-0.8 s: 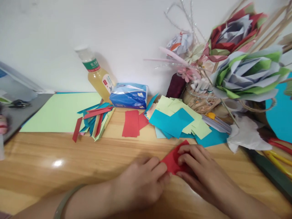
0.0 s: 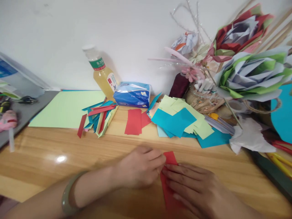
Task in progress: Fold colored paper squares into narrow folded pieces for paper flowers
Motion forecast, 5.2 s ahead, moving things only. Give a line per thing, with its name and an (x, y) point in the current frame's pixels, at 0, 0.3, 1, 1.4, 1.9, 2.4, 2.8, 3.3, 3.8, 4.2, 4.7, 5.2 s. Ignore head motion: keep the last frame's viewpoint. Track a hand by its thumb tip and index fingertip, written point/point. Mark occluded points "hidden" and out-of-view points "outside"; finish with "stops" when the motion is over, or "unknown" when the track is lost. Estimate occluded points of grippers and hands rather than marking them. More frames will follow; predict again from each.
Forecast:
small red folding paper: (171, 181) (179, 185) (182, 187) (181, 186) (181, 187) (180, 187) (179, 187) (182, 190) (182, 190) (182, 189) (177, 177) (179, 162)
left hand: (163, 168)/(162, 166) (164, 169)/(166, 166) (164, 170)/(170, 164) (165, 171)/(166, 166) (166, 168)/(165, 166) (166, 169)/(167, 166) (166, 171)/(165, 167) (166, 170)/(167, 165) (164, 169)/(171, 163) (164, 168)/(171, 164) (160, 159)/(169, 154) (164, 179)/(159, 181)
right hand: (177, 191)/(164, 184) (182, 162)/(178, 156) (183, 164)/(173, 159) (185, 169)/(171, 162) (186, 172)/(172, 162) (188, 173)/(175, 165) (188, 174)/(175, 165) (187, 174)/(174, 165) (186, 175)/(173, 163) (191, 170)/(180, 167) (193, 179)/(187, 186) (189, 173)/(182, 176)

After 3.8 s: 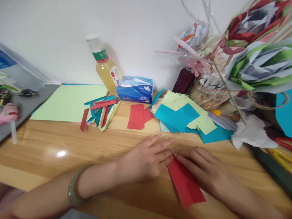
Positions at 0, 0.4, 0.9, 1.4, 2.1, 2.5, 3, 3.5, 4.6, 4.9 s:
small red folding paper: (185, 182) (185, 181) (180, 170) (181, 156) (181, 155) (180, 153) (180, 152) (181, 155) (190, 158) (194, 162)
large teal and red paper sheets: (284, 112) (284, 112) (284, 112) (284, 112) (284, 112) (284, 112) (284, 112) (284, 112) outside (266, 127)
left hand: (167, 163)/(173, 157) (167, 161)/(173, 158) (164, 153)/(172, 149) (166, 172)/(162, 174) (167, 176)/(162, 179) (167, 179)/(163, 180) (168, 176)/(174, 171) (166, 170)/(171, 173) (171, 171)/(183, 169) (177, 179)/(187, 173)
right hand: (189, 167)/(176, 156) (194, 164)/(183, 161) (196, 172)/(190, 178) (192, 167)/(185, 169) (186, 168)/(185, 174) (184, 164)/(186, 171) (183, 162)/(185, 168) (205, 179)/(205, 180) outside unknown

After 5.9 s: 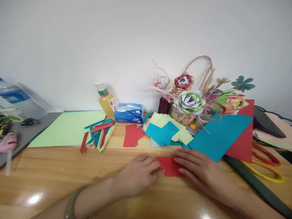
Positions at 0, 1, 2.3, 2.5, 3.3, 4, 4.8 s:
small red folding paper: (169, 166) (169, 179) (162, 181) (162, 182) (163, 183) (163, 184) (168, 181)
left hand: (158, 175)/(162, 171) (155, 172)/(161, 166) (155, 164)/(155, 163) (157, 164)/(156, 162) (157, 166)/(155, 172) (157, 165)/(154, 171) (163, 171)/(164, 178)
right hand: (182, 169)/(172, 162) (169, 161)/(164, 160) (168, 166)/(163, 165) (167, 166)/(162, 164) (169, 168)/(162, 167) (167, 171)/(161, 167) (170, 171)/(160, 169)

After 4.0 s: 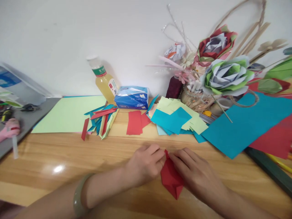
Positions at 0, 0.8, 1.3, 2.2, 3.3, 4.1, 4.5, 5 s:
small red folding paper: (172, 176) (179, 176) (171, 138) (167, 147) stops
left hand: (165, 156)/(162, 161) (174, 164)/(174, 170) (164, 144)/(158, 147) (165, 160)/(165, 157) (163, 157)/(163, 159) (162, 157)/(162, 158) (161, 156)/(162, 155) (162, 156)/(162, 157)
right hand: (177, 163)/(169, 158) (183, 166)/(170, 163) (168, 165)/(167, 158) (178, 158)/(173, 157) (175, 156)/(176, 161) (175, 156)/(176, 160) (174, 155)/(174, 158) (169, 155)/(170, 159)

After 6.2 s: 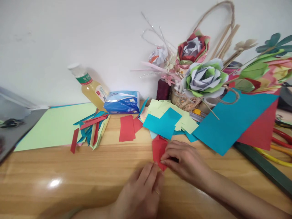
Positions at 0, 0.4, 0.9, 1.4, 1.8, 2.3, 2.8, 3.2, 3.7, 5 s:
small red folding paper: (160, 151) (160, 151) (161, 154) (168, 169) (166, 163) (164, 160) (164, 160) (164, 157) stops
left hand: (157, 184)/(162, 172) (161, 175)/(166, 169) (160, 174)/(160, 174) (156, 177)/(152, 181) (152, 173)/(155, 172) (155, 166)/(156, 170) (155, 164)/(155, 169) (153, 162)/(156, 170) (153, 163)/(155, 168) (153, 160)/(153, 165)
right hand: (163, 159)/(164, 163) (162, 159)/(164, 163) (170, 154)/(166, 155) (182, 152)/(174, 153) (182, 163)/(174, 159) (179, 166)/(175, 162) (179, 163)/(176, 164) (178, 160)/(176, 164) (177, 161)/(178, 165) (174, 154)/(176, 160)

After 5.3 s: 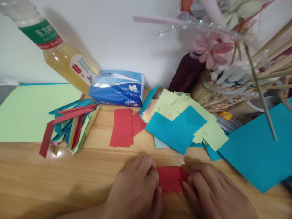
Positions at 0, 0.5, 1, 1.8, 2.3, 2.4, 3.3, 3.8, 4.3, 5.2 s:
small red folding paper: (171, 179) (172, 182) (171, 184) (172, 186) (169, 191) (169, 193) (172, 190) (164, 172) (166, 171) (168, 169)
left hand: (153, 183)/(154, 190) (154, 187)/(159, 193) (150, 195)/(159, 189) (157, 194)/(157, 174) (159, 191)/(162, 175) (159, 197)/(163, 187) (159, 201)/(165, 192) (144, 169)/(151, 165) (150, 178)/(154, 168) (155, 178)/(155, 171)
right hand: (188, 180)/(186, 184) (198, 199)/(184, 188) outside/(183, 201) outside outside outside (194, 207)/(177, 192) (188, 184)/(176, 173) (190, 192)/(177, 179) (185, 180)/(178, 175)

